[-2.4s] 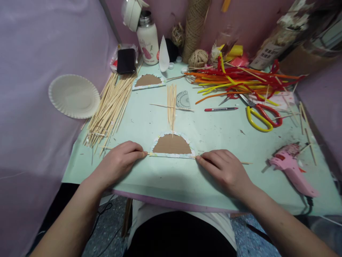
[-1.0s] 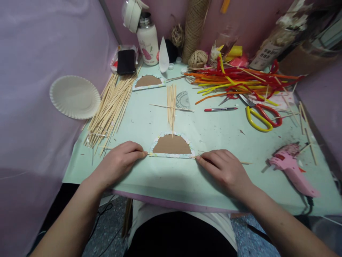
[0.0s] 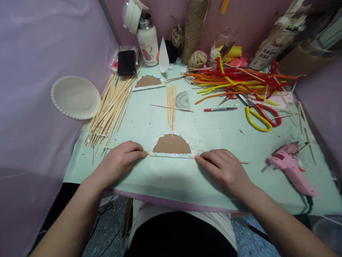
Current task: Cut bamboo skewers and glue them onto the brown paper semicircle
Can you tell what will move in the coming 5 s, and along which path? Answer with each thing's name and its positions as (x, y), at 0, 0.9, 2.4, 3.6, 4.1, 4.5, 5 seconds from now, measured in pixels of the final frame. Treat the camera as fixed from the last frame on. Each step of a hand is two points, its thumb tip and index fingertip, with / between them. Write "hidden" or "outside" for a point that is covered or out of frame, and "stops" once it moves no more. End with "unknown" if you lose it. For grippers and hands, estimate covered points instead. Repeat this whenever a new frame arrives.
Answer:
bundle of cut bamboo skewers: (171, 106) (171, 106) (171, 106) (171, 106) (170, 107) (170, 104) (157, 100)
single bamboo skewer: (172, 108) (172, 108) (114, 91) (145, 85) hidden hidden hidden
left hand: (141, 155)/(146, 156) (139, 155)/(147, 150) (120, 94)/(121, 95) (154, 96)/(152, 94) (171, 103)/(163, 100) (173, 105)/(165, 100) (156, 104)/(155, 102)
right hand: (206, 162)/(197, 158) (208, 161)/(199, 154) (293, 173)/(291, 164) unknown

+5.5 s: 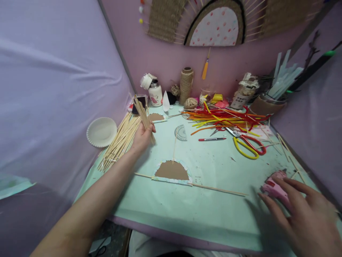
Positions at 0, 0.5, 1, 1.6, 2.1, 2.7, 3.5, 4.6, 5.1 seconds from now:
bundle of cut bamboo skewers: (144, 120) (186, 141) (183, 149) (179, 151) (184, 150) (187, 151) (190, 155) (194, 158) (195, 159)
left hand: (154, 125)/(152, 125) (191, 147)/(189, 155) (190, 153)/(190, 160) (186, 153)/(187, 159) (191, 157)/(193, 161) (191, 157)/(194, 166) (191, 157)/(194, 167) (194, 159)/(197, 170) (194, 159)/(199, 175)
right hand: (265, 192)/(268, 179) (199, 154)/(197, 149) (191, 144)/(192, 155) (191, 145)/(194, 154) (189, 146)/(193, 153) (189, 146)/(192, 152) (191, 148)/(196, 150) (191, 147)/(194, 150) (193, 149)/(195, 153)

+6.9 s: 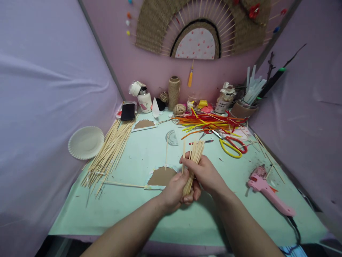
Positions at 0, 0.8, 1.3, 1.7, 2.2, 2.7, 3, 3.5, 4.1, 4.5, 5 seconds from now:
bundle of cut bamboo skewers: (192, 166) (178, 157) (181, 160) (182, 161) (182, 161) (181, 160) (182, 160) (183, 162) (186, 163) (197, 164) (215, 160)
small bunch of bamboo skewers: hidden hidden hidden hidden hidden hidden hidden hidden hidden (177, 161) (132, 143)
left hand: (187, 165)/(197, 188) (187, 162)/(187, 170) (188, 163)/(189, 172) (188, 163)/(188, 173) (186, 161)/(188, 172) (186, 161)/(188, 171) (187, 162)/(188, 172) (187, 162)/(189, 173) (188, 163)/(192, 178) (187, 163)/(187, 176) (132, 145)/(129, 145)
right hand: (182, 159)/(183, 161) (186, 152)/(189, 158) (183, 153)/(186, 156) (185, 152)/(186, 157) (188, 154)/(189, 158) (187, 153)/(189, 158) (187, 153)/(189, 156) (185, 153)/(188, 158) (184, 155)/(185, 160) (197, 150)/(196, 156) (213, 144)/(215, 152)

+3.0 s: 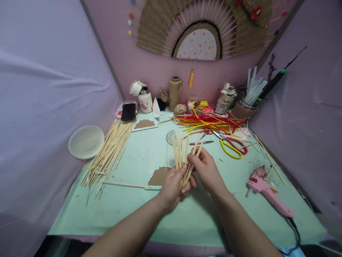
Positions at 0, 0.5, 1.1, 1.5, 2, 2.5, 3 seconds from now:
bundle of cut bamboo skewers: (183, 161) (185, 162) (188, 164) (198, 164) (216, 160) (204, 163) (206, 160)
small bunch of bamboo skewers: hidden hidden hidden (179, 161) (133, 142) (135, 144) (135, 144)
left hand: (188, 162)/(189, 172) (188, 162)/(190, 174) (190, 164)/(193, 178) (188, 163)/(188, 176) (133, 145)/(130, 145) (203, 159)/(200, 168) (216, 161)/(210, 164)
right hand: (188, 153)/(190, 156) (186, 153)/(189, 159) (185, 155)/(186, 161) (198, 151)/(197, 157) (214, 145)/(217, 153) (203, 147)/(201, 153) (204, 145)/(201, 147)

